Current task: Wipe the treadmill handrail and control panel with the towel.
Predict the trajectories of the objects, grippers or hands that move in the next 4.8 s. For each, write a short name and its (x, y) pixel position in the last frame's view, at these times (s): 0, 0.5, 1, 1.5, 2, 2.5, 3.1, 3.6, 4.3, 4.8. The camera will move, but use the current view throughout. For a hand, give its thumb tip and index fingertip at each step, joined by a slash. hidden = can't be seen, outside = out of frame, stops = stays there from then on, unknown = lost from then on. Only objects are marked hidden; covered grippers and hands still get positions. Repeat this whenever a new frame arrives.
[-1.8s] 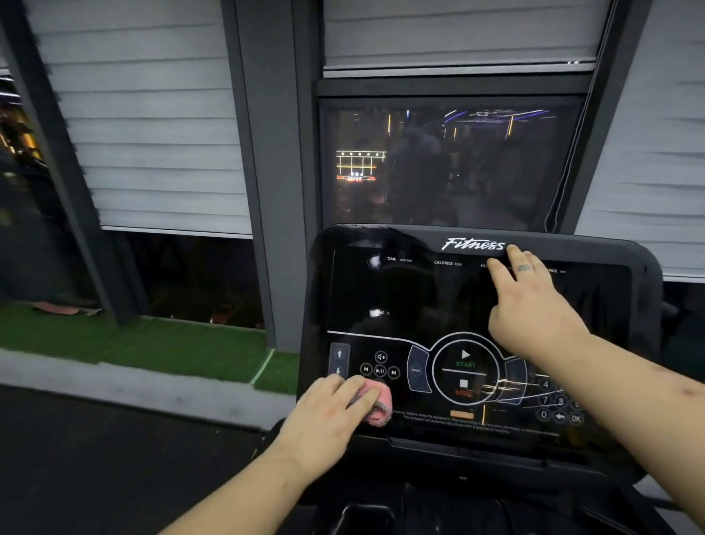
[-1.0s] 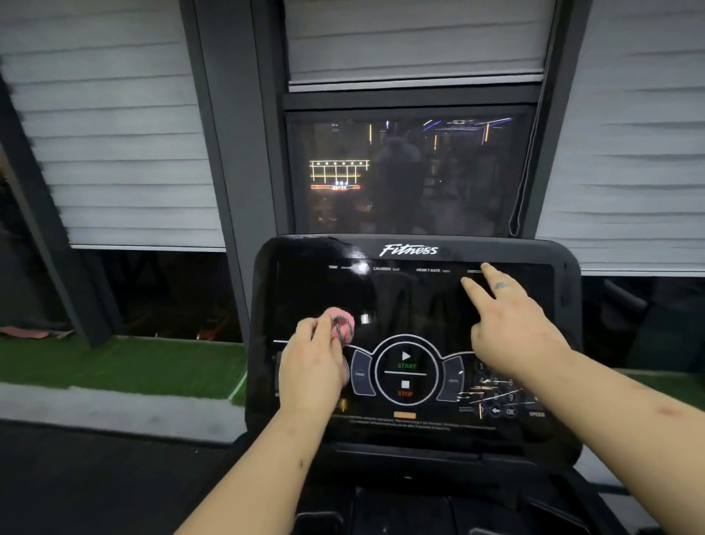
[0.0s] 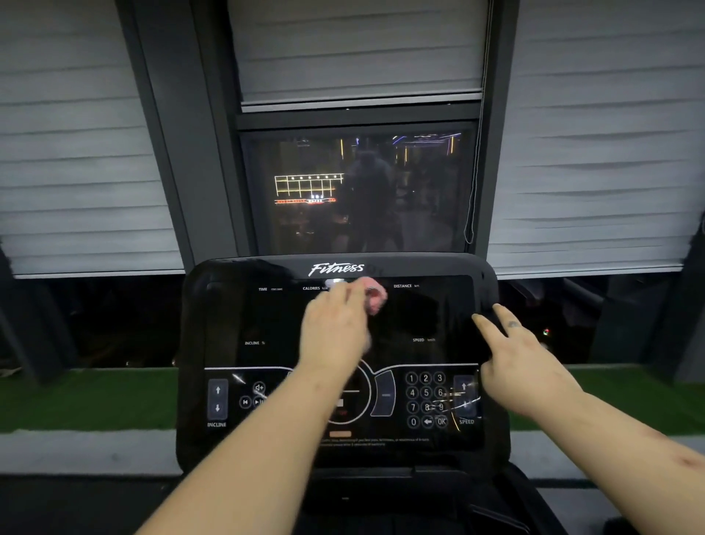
pink towel: (371, 296) (284, 267) (422, 264) (416, 263) (477, 264) (507, 403) (467, 307) (501, 451) (461, 389) (292, 327)
left hand: (353, 330)/(356, 294) (280, 282)/(271, 263) (409, 289)/(406, 264) (402, 297)/(400, 265) (459, 285)/(459, 260) (486, 423)/(490, 395) (447, 326)/(448, 304) (477, 465)/(483, 436) (435, 411)/(442, 373) (281, 343)/(272, 328)
right hand: (491, 358)/(478, 308) (474, 352)/(474, 300) (489, 357)/(476, 299) (519, 371)/(498, 315) (535, 378)/(507, 307) (542, 394)/(522, 326) (522, 415)/(502, 345) (530, 416)/(506, 347) (493, 421)/(498, 359) (493, 423)/(495, 362)

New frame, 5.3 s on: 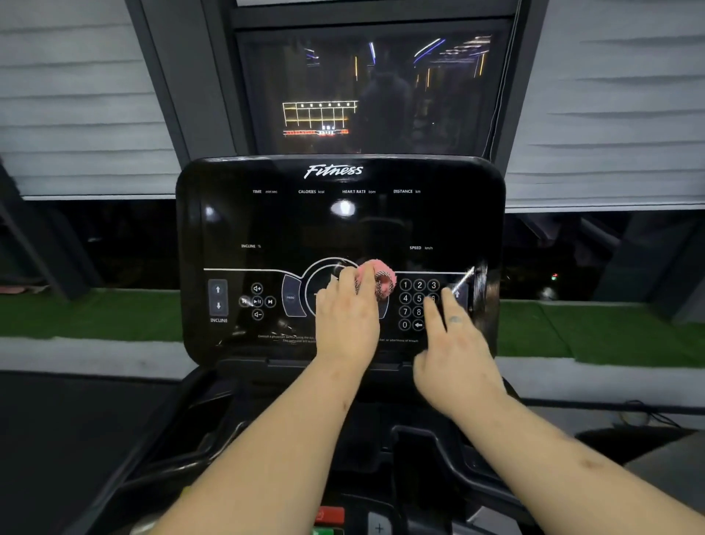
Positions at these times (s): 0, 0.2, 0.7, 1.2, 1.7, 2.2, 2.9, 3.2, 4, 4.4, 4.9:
pink towel: (378, 279) (367, 306) (338, 320) (449, 328) (440, 349) (336, 348) (227, 323) (269, 359) (333, 361) (392, 361) (331, 359)
left hand: (365, 302)/(363, 270) (353, 331)/(352, 299) (330, 339)/(325, 321) (432, 345)/(434, 316) (416, 356)/(426, 342) (304, 362)/(323, 341) (221, 322)/(212, 319) (255, 377)/(258, 362) (319, 375)/(327, 359) (381, 384)/(385, 366) (306, 376)/(325, 354)
right hand: (424, 351)/(433, 293) (411, 392)/(415, 338) (410, 419)/(409, 355) (488, 417)/(491, 353) (492, 420)/(488, 355) (465, 410)/(456, 352) (430, 406)/(423, 353) (419, 404)/(421, 360) (407, 406)/(412, 351) (412, 407)/(414, 351) (414, 409)/(416, 352)

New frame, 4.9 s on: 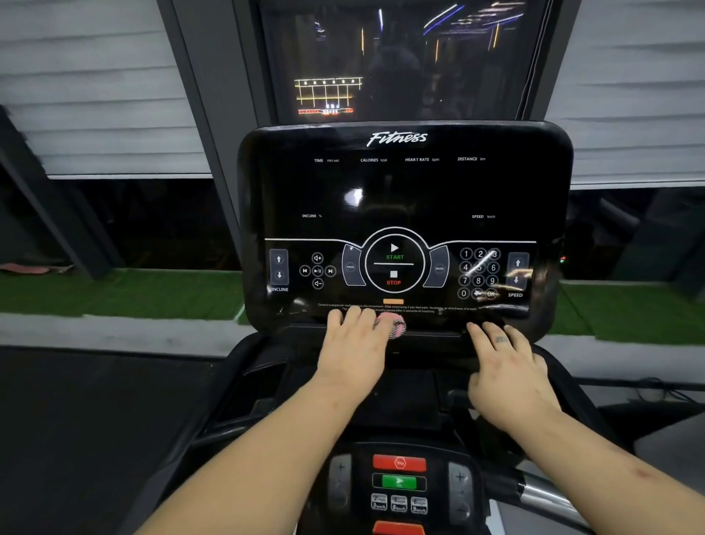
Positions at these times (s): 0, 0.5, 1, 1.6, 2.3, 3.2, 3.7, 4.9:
pink towel: (392, 325) (338, 318) (408, 328) (412, 377) (331, 350) (353, 347) (399, 318) (413, 331)
left hand: (369, 341)/(386, 320) (307, 340)/(325, 310) (384, 344)/(394, 335) (415, 329)/(411, 317) (297, 358)/(303, 332) (308, 357)/(312, 318) (366, 353)/(364, 309) (370, 361)/(368, 315)
right hand: (479, 371)/(477, 318) (476, 372)/(475, 319) (475, 370)/(474, 319) (418, 344)/(412, 324) (342, 340)/(339, 332) (373, 334)/(364, 329) (428, 310)/(418, 302) (434, 323)/(438, 320)

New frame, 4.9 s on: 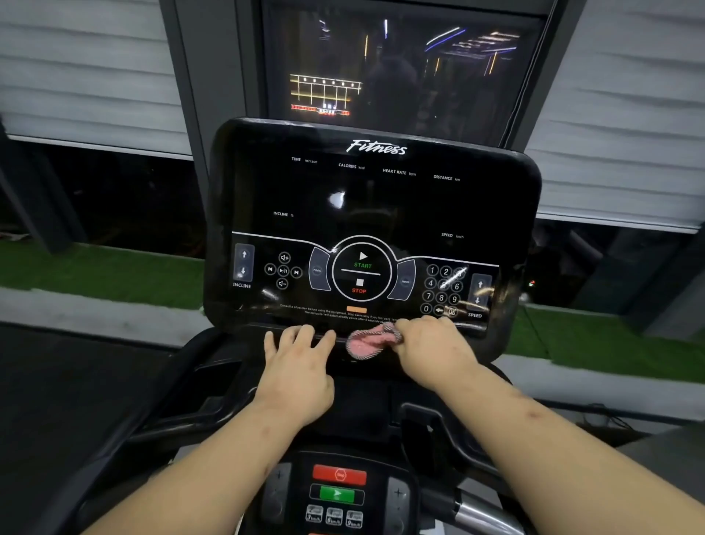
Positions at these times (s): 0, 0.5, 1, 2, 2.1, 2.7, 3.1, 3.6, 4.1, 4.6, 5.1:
pink towel: (372, 341) (402, 343) (401, 315) (341, 346) (343, 345) (427, 354) (425, 352) (388, 350) (275, 333) (290, 338) (302, 389)
left hand: (326, 368)/(330, 321) (324, 368)/(330, 321) (328, 366)/(330, 321) (269, 353)/(273, 312) (269, 352)/(274, 312) (272, 356)/(272, 318) (276, 354)/(275, 314) (276, 353)/(276, 313) (236, 346)/(248, 310) (235, 355)/(243, 313) (264, 424)/(267, 432)
right hand: (394, 335)/(398, 333) (424, 341)/(429, 337) (415, 315)/(421, 314) (344, 371)/(347, 344) (348, 366)/(350, 341) (433, 384)/(435, 358) (429, 377)/(431, 353) (394, 369)/(394, 342) (280, 343)/(276, 333) (300, 362)/(292, 343) (306, 406)/(308, 383)

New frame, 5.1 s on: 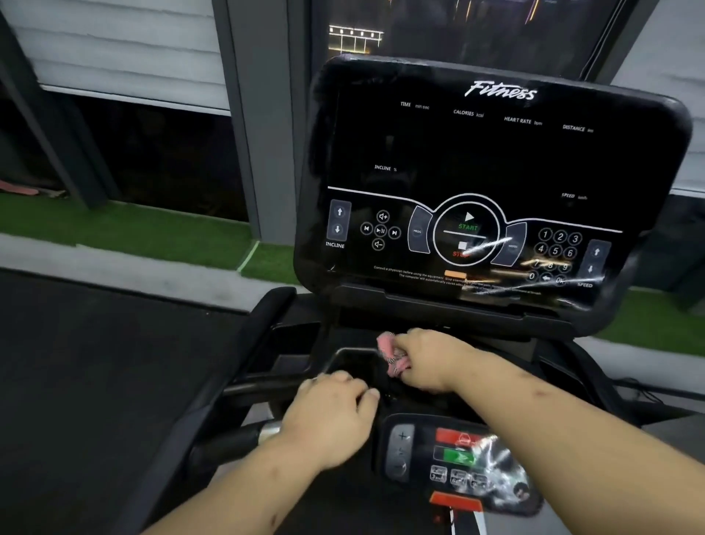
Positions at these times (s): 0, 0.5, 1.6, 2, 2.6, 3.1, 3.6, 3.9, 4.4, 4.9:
pink towel: (392, 353) (416, 363) (415, 359) (453, 380) (431, 387) (419, 382) (441, 398) (389, 398) (463, 404) (441, 410)
left hand: (373, 386)/(366, 394) (378, 388)/(371, 386) (383, 385)/(390, 366) (382, 385)/(390, 364) (381, 381)/(391, 364) (373, 377)/(392, 366) (368, 376)/(390, 364) (370, 382)/(389, 374) (382, 372)/(391, 373) (400, 380)/(405, 383)
right hand: (401, 370)/(395, 348) (444, 371)/(416, 358) (437, 369)/(410, 353) (489, 388)/(448, 382) (468, 394)/(432, 402) (419, 371)/(396, 369) (446, 402)/(426, 398) (389, 400)/(374, 399) (467, 411)/(443, 403) (446, 409)/(418, 389)

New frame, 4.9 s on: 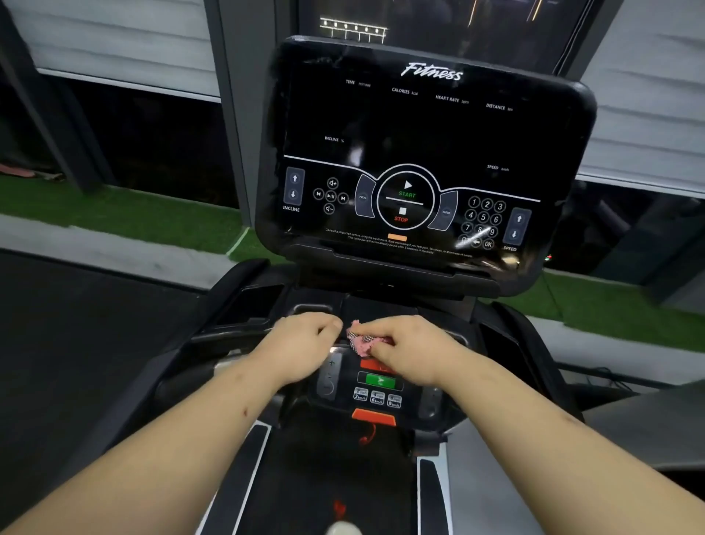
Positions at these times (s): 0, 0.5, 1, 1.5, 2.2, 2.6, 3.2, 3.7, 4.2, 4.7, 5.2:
pink towel: (365, 341) (403, 349) (369, 350) (383, 357) (428, 367) (363, 359) (418, 392) (392, 393) (384, 356) (389, 371) (462, 380)
left hand: (335, 318)/(343, 325) (349, 368)/(352, 322) (334, 387)/(346, 330) (325, 392)/(346, 329) (315, 395)/(343, 324) (312, 394)/(344, 327) (322, 391)/(344, 326) (333, 374)/(344, 328) (335, 374)/(344, 329) (341, 370)/(343, 330) (347, 349)/(346, 326)
right hand: (368, 339)/(348, 325) (405, 368)/(396, 330) (346, 405)/(346, 359) (367, 408)/(367, 359) (420, 417)/(418, 371) (351, 419)/(339, 375) (395, 447)/(394, 399) (391, 459)/(379, 405) (375, 405)/(368, 356) (388, 431)/(371, 388) (462, 344)/(465, 345)

